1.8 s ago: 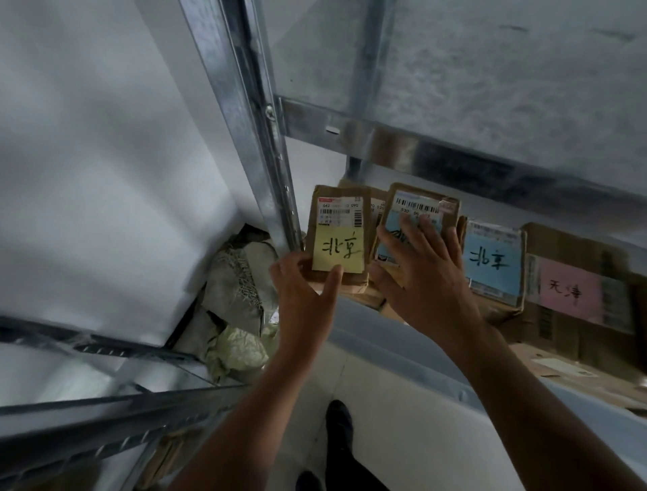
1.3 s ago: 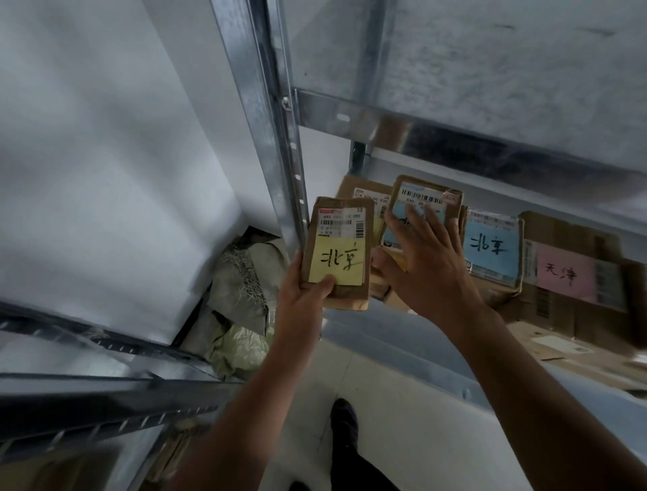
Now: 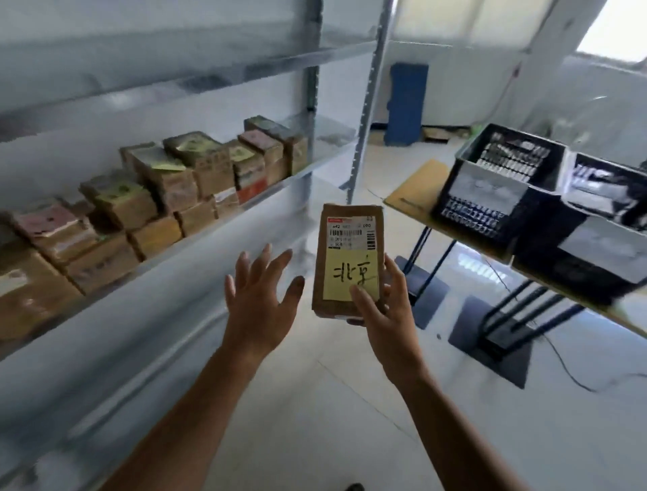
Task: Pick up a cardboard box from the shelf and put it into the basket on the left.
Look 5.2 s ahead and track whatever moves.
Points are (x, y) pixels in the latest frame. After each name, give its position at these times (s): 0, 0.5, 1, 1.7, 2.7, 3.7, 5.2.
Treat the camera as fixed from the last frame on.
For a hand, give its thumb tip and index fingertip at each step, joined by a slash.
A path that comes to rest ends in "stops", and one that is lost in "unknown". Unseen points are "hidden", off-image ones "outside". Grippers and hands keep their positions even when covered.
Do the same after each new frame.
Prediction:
small cardboard box with yellow note: (350, 260) (614, 260) (636, 210) (589, 151) (506, 145) (487, 153) hidden
left hand: (300, 274)/(289, 247) (562, 257)/(544, 228) (577, 218)/(570, 198) (545, 163)/(536, 153) (489, 139)/(485, 127) (488, 140)/(484, 127) (191, 204)/(123, 209)
right hand: (356, 288)/(380, 254) (605, 288)/(636, 272) (629, 236)/outside (583, 171)/(602, 165) (502, 159)/(514, 159) (486, 157)/(493, 157) (215, 177)/(172, 170)

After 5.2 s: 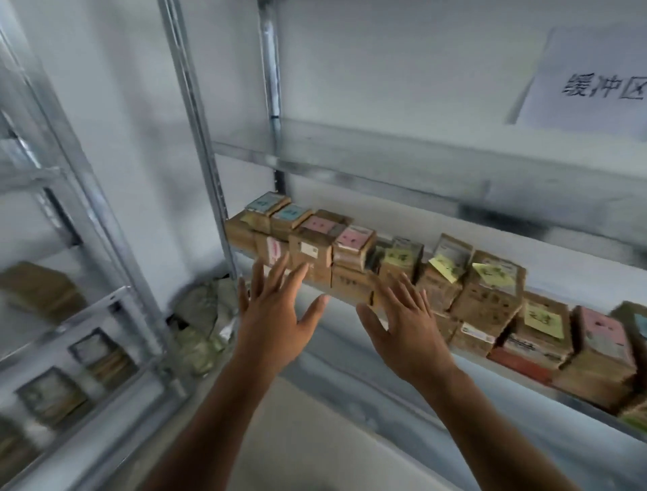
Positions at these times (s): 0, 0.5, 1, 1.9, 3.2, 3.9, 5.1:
small cardboard box with blue note: (266, 206) (266, 206) (266, 206) (256, 198) outside hidden hidden
left hand: (324, 296)/(306, 261) (252, 229)/(238, 214) (240, 211)/(236, 201) (250, 202)/(252, 198) (242, 454)/(315, 449) outside unknown
right hand: (364, 300)/(369, 268) (275, 220)/(279, 210) (264, 211)/(273, 204) (251, 199)/(270, 197) outside unknown

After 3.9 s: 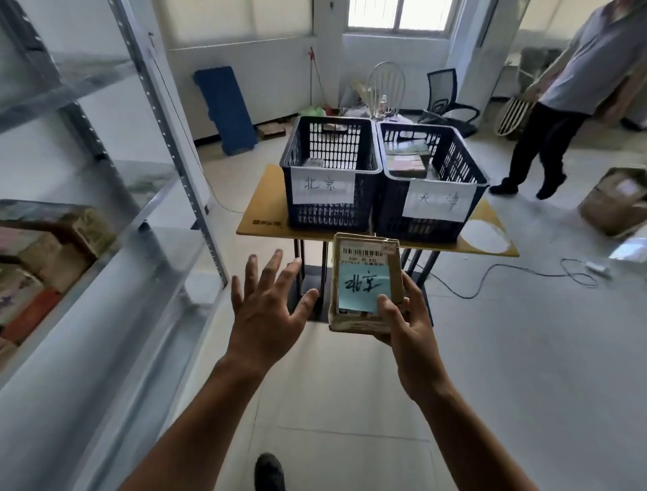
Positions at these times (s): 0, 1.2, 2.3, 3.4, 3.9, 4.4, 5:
small cardboard box with blue note: (365, 281) (351, 124) (332, 159) stops
left hand: (312, 293)/(297, 257) (320, 131)/(313, 117) (316, 128)/(310, 116) (321, 122)/(315, 111) (270, 103)/(258, 97) (107, 189)/(65, 183) outside
right hand: (380, 298)/(394, 268) (357, 125)/(365, 117) (336, 158)/(343, 156) (328, 121)/(332, 113) (282, 100)/(280, 86) (128, 168)/(102, 159) outside

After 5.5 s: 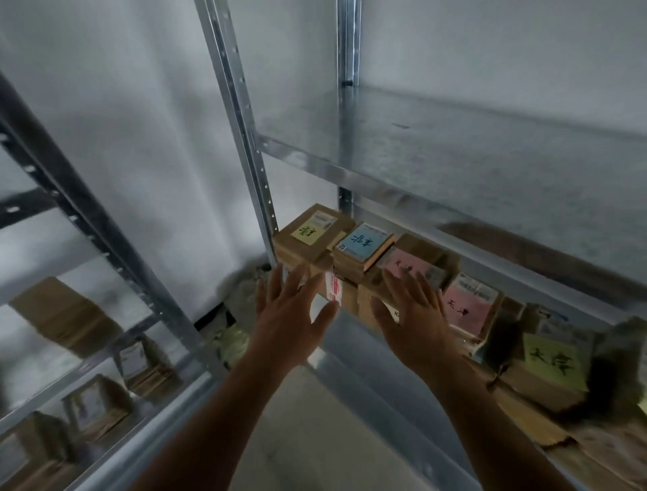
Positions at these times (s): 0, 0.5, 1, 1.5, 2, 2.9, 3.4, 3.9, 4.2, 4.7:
small cardboard box with blue note: (363, 245) (363, 245) (357, 240) (360, 245) outside hidden hidden hidden hidden hidden
left hand: (336, 300)/(323, 266) (349, 245)/(340, 224) (349, 239)/(356, 239) (340, 243)/(354, 226) outside unknown
right hand: (376, 297)/(386, 266) (365, 265)/(374, 257) (347, 244)/(372, 241) (350, 256)/(384, 250) outside unknown

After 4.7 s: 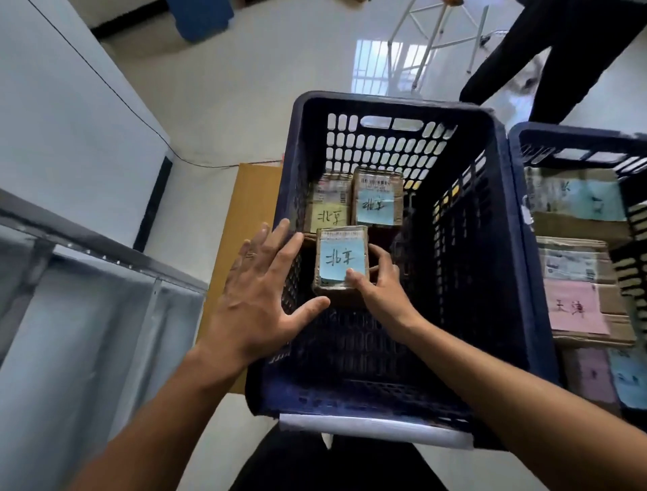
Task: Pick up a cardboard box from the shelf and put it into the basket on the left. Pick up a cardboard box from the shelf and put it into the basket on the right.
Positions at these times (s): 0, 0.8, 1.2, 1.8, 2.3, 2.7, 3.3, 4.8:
small cardboard box with blue note: (342, 259) (322, 266) stops
left hand: (325, 298)/(298, 229) (329, 298)/(296, 232) (242, 327)/(201, 279) unknown
right hand: (349, 270)/(368, 243) (326, 279)/(350, 247) (278, 300)/(270, 243) unknown

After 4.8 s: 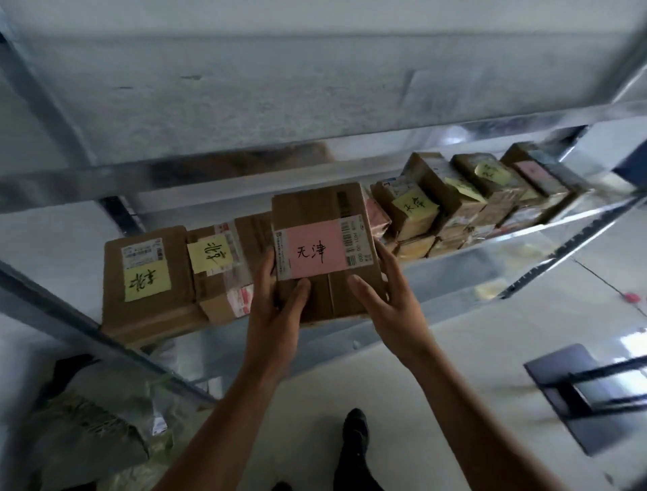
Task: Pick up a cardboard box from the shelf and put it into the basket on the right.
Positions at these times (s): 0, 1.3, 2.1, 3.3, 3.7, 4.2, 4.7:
larger cardboard box with pink note: (323, 251) hidden outside outside outside outside outside
left hand: (307, 280)/(279, 242) outside outside outside outside outside outside

